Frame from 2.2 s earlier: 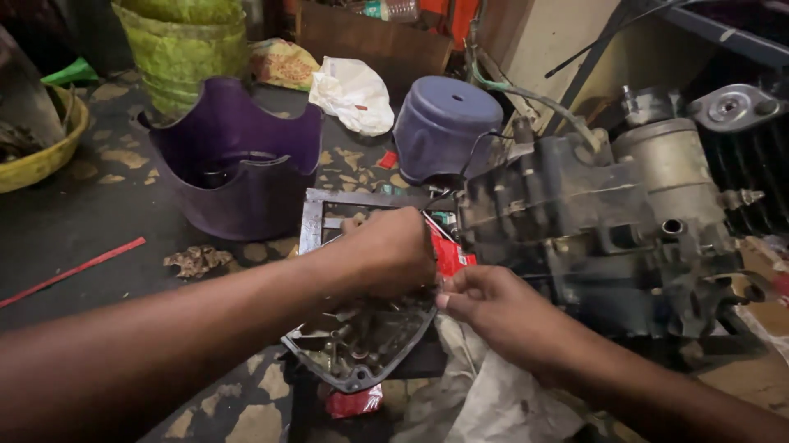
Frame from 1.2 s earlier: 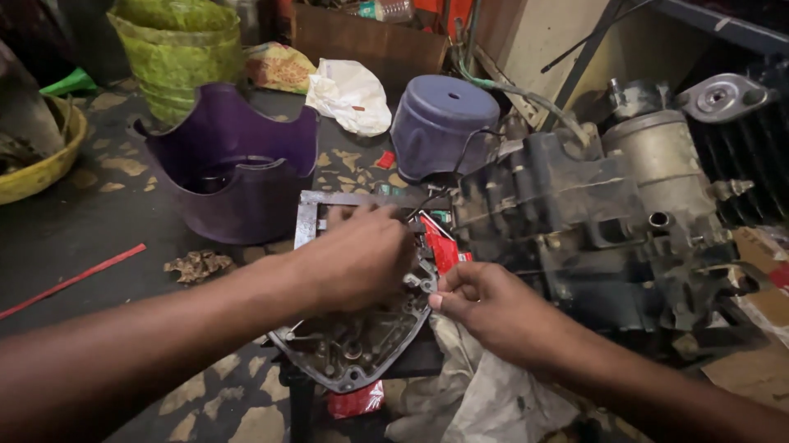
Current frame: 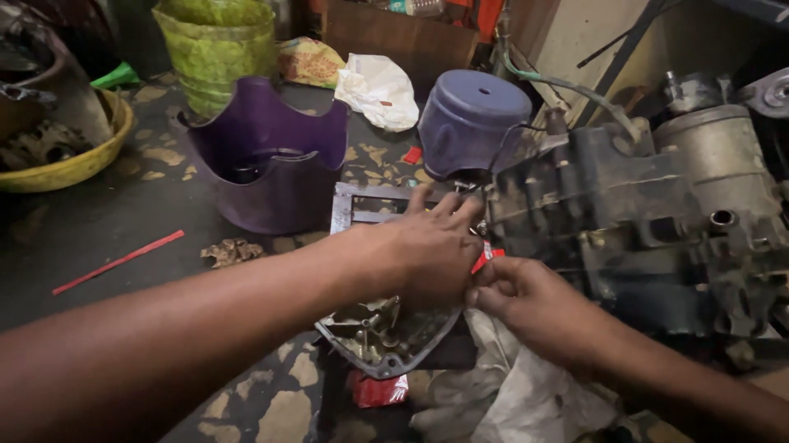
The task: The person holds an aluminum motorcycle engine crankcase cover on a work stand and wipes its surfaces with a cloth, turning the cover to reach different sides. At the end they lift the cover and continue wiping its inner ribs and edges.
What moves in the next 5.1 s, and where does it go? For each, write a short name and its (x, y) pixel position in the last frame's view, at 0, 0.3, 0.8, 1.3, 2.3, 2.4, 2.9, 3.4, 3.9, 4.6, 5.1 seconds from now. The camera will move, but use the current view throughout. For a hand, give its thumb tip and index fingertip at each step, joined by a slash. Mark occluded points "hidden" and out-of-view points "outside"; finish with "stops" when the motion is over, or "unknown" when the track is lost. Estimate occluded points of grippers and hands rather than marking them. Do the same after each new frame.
aluminum engine cover: (387, 315) (383, 313) (400, 299) (392, 304) (433, 314) (440, 317) (419, 316) (407, 317) (411, 314) (414, 315) (416, 320)
dirty off-white cloth: (524, 394) (520, 393) (498, 371) (438, 405) (493, 404) (496, 403) (509, 401) (484, 399) (474, 397) (463, 400) (461, 405)
left hand: (462, 299)/(459, 261) (449, 276)/(451, 237) (372, 386)/(404, 247) (379, 409)/(364, 279) (406, 418)/(442, 254) (400, 426)/(467, 269) (366, 409)/(428, 278) (385, 414)/(422, 274) (383, 415)/(430, 273) (385, 407)/(429, 273) (389, 408)/(434, 275)
right hand: (465, 294)/(462, 301) (461, 293)/(471, 307) (472, 284)/(471, 291) (450, 366)/(439, 344) (490, 313)/(486, 308) (499, 312)/(497, 305) (527, 347)/(516, 338) (491, 322)/(453, 304) (475, 309)/(466, 297) (477, 330)/(467, 324) (475, 320)/(474, 317)

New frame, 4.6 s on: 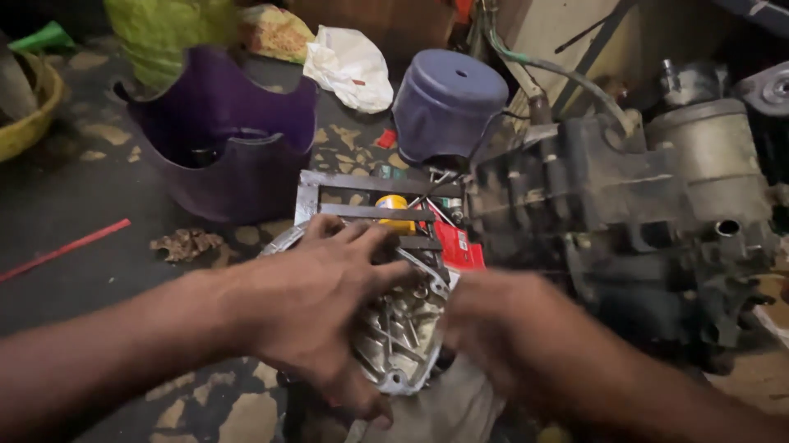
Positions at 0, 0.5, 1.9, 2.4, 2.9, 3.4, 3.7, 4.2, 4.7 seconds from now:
aluminum engine cover: (397, 317) (399, 323) (392, 314) (376, 314) (379, 310) (380, 306) (381, 314) (387, 314) (388, 309)
dirty off-white cloth: (450, 406) (447, 411) (397, 426) (398, 420) (370, 438) (372, 440) (406, 429) (406, 422) (397, 429)
left hand: (367, 421)/(412, 270) (371, 422)/(419, 273) (384, 422)/(405, 260) (329, 402)/(380, 254) (332, 395)/(384, 259) (329, 392)/(390, 259) (330, 389)/(393, 257) (332, 388)/(391, 255) (329, 381)/(390, 252)
right hand: (463, 330)/(453, 324) (462, 320)/(460, 317) (458, 395)/(451, 386) (444, 388)/(425, 382) (420, 414)/(404, 402) (421, 421)/(416, 403) (479, 395)/(478, 381) (472, 379)/(466, 349) (453, 391)/(455, 365)

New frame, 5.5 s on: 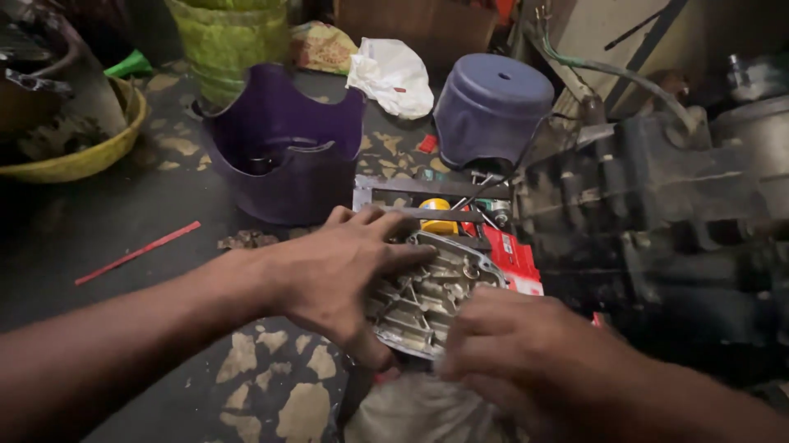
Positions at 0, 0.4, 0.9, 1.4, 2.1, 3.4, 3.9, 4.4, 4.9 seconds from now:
aluminum engine cover: (417, 295) (421, 290) (405, 265) (450, 293) (474, 314) (467, 295) (462, 296) (447, 337) (459, 305)
dirty off-white cloth: (419, 412) (428, 392) (412, 400) (506, 380) (550, 391) (460, 420) (410, 422) stops
left hand: (370, 368)/(423, 245) (376, 366)/(425, 239) (369, 372)/(420, 252) (430, 394)/(408, 253) (483, 392)/(493, 265) (457, 343)/(487, 273) (443, 340)/(480, 290) (466, 330)/(480, 296) (469, 331)/(479, 295)
right hand: (462, 390)/(449, 378) (456, 370)/(445, 363) (400, 359)/(403, 356) (543, 327)/(546, 316) (534, 311)/(529, 303) (447, 408)/(443, 395) (431, 412)/(413, 389) (492, 427)/(488, 410) (473, 423)/(479, 407)

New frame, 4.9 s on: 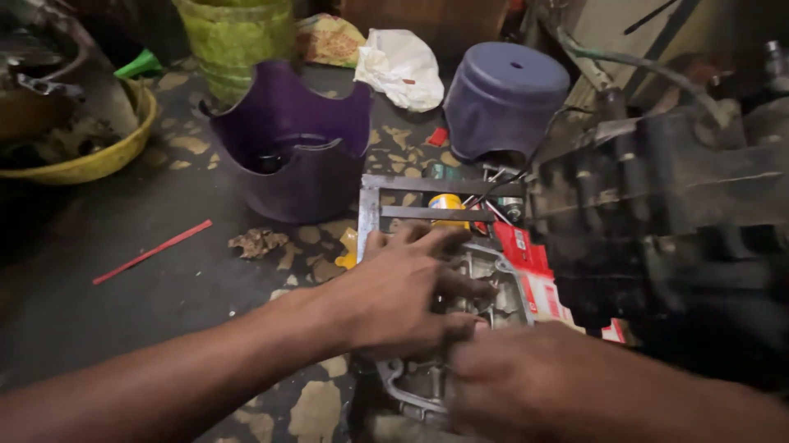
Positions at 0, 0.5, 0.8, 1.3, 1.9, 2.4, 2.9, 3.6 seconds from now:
aluminum engine cover: (466, 310) (464, 309) (465, 304) (455, 348) (473, 304) (450, 351) (459, 309) (457, 302)
dirty off-white cloth: (413, 431) (425, 439) (432, 441) outside outside outside outside outside
left hand: (477, 339)/(487, 300) (470, 335)/(488, 299) (474, 338)/(490, 298) (477, 342)/(487, 301) (457, 350)/(483, 298) (467, 341)/(484, 299) (456, 350)/(478, 300) (452, 341)/(474, 298)
right hand: (479, 436)/(486, 419) outside/(471, 429) (456, 437)/(444, 416) outside/(478, 430) (425, 442)/(430, 429) (494, 440)/(491, 437) (440, 432)/(429, 421) (440, 428)/(441, 419)

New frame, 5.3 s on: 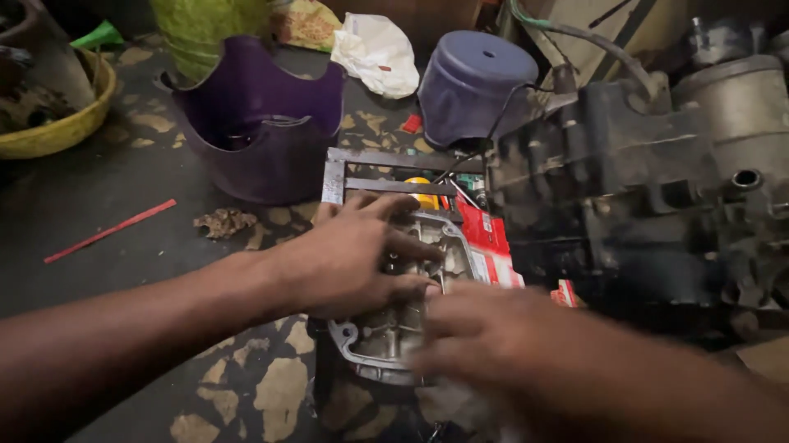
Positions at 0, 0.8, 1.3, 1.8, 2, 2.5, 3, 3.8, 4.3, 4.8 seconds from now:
aluminum engine cover: (401, 308) (360, 114) (405, 92) (358, 148) (344, 139) (371, 221) (407, 246) (374, 185) (396, 190) (345, 225)
dirty off-white cloth: (466, 409) (529, 332) (559, 296) (455, 196) (411, 154) (526, 163) (523, 166) (576, 239) (442, 284) (503, 325)
left hand: (429, 296)/(438, 261) (322, 57)/(324, 84) (312, 18)/(352, 55) outside/(392, 57) outside/(405, 66) (373, 121)/(420, 147) (393, 142)/(440, 159) (358, 62)/(425, 114) (379, 109)/(429, 152) (312, 115)/(387, 141)

